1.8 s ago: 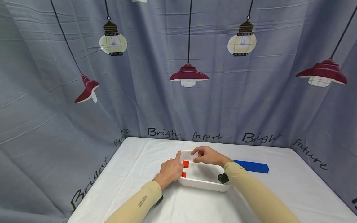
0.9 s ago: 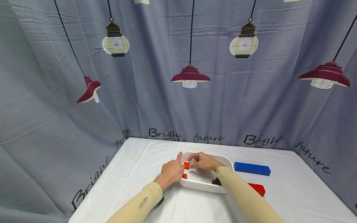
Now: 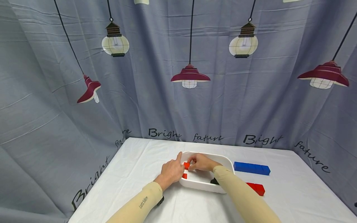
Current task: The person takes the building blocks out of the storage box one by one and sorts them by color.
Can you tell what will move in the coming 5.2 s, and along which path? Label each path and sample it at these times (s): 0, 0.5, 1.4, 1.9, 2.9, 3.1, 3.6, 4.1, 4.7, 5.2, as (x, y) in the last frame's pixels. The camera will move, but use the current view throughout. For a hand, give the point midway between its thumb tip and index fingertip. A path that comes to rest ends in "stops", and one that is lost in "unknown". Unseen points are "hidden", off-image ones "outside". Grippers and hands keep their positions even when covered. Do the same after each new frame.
small red block: (186, 165) (188, 166) (195, 164) (204, 163) (233, 165) (239, 166) (251, 171) (261, 178) (269, 186) (268, 190)
right hand: (193, 168) (194, 168) (201, 165) (211, 163) (239, 165) (245, 167) (257, 172) (268, 179) (276, 187) (274, 191)

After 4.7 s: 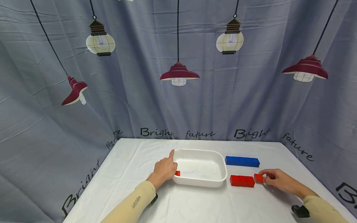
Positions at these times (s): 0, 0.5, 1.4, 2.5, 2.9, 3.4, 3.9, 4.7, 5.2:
right hand: (265, 178) (264, 182) (264, 182) (261, 182) (254, 173) (236, 163) (218, 160) (199, 158) (191, 161)

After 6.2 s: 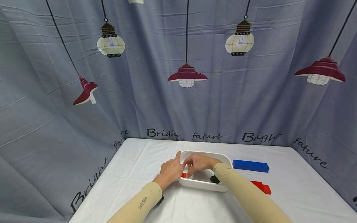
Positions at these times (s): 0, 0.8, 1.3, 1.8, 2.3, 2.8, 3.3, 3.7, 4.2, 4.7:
small red block: (184, 175) (184, 175) (184, 175) (185, 175) (190, 171) (197, 166) (205, 163) (214, 161) (226, 160) (239, 163)
right hand: (189, 173) (189, 176) (189, 176) (191, 176) (196, 172) (203, 168) (211, 165) (220, 163) (231, 162) (244, 164)

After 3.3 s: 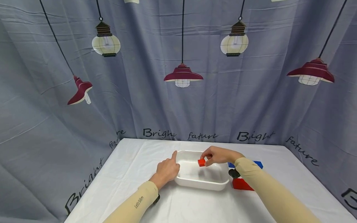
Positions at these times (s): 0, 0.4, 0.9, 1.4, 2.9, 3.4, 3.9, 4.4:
small red block: (201, 162) (210, 160) (221, 159) (234, 161) (262, 178) (267, 184) stops
right hand: (207, 164) (215, 161) (226, 161) (238, 163) (267, 179) (273, 184) stops

